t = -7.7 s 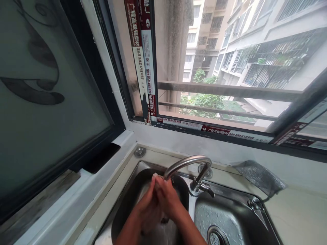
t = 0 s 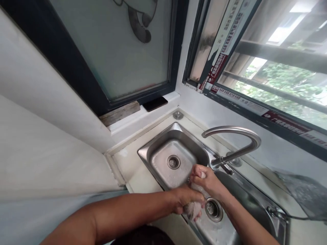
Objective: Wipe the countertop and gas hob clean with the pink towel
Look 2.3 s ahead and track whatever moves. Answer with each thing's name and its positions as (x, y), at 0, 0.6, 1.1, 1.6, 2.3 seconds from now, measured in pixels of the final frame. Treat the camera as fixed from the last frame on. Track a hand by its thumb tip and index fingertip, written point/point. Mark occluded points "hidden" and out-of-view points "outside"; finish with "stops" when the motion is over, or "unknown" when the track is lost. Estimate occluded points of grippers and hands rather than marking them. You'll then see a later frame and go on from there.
pink towel: (196, 199) (186, 188) (184, 183) (173, 198) outside
left hand: (207, 205)/(202, 205) (199, 186)/(194, 188) (189, 188)/(185, 178) (175, 224)/(168, 190) outside
right hand: (191, 179)/(200, 178) (183, 172)/(185, 173) unknown

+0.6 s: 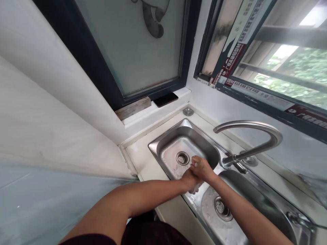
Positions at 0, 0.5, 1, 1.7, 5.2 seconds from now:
pink towel: (196, 182) (193, 178) (183, 189) (122, 233) hidden
left hand: (209, 182)/(203, 183) (199, 183)/(194, 173) (183, 213)/(178, 182) (116, 238)/(110, 231) unknown

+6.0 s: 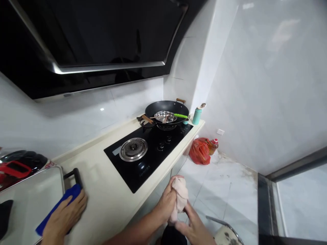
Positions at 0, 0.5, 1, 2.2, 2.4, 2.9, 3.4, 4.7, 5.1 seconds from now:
pink towel: (179, 196) (175, 175) (183, 151) (153, 164) (154, 168) (151, 174) (179, 146) hidden (157, 135)
left hand: (163, 186)/(165, 186) (176, 168)/(178, 170) (183, 144)/(185, 149) unknown
right hand: (180, 222)/(177, 206) (183, 155)/(182, 149) (187, 150)/(185, 156) (166, 159)/(161, 157) (156, 169)/(152, 162) (157, 170)/(153, 169) (186, 138)/(185, 139) unknown

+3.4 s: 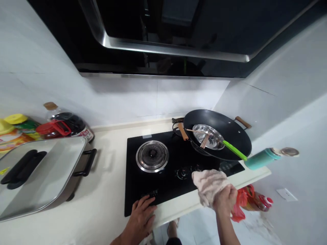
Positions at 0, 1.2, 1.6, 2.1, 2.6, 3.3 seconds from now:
pink towel: (211, 186) hidden (187, 150) (180, 164) (173, 167) (176, 163)
left hand: (150, 215)/(157, 209) (153, 204)/(157, 202) (155, 200)/(159, 197) (155, 195)/(159, 192) (163, 195)/(166, 194) (167, 197)/(171, 198)

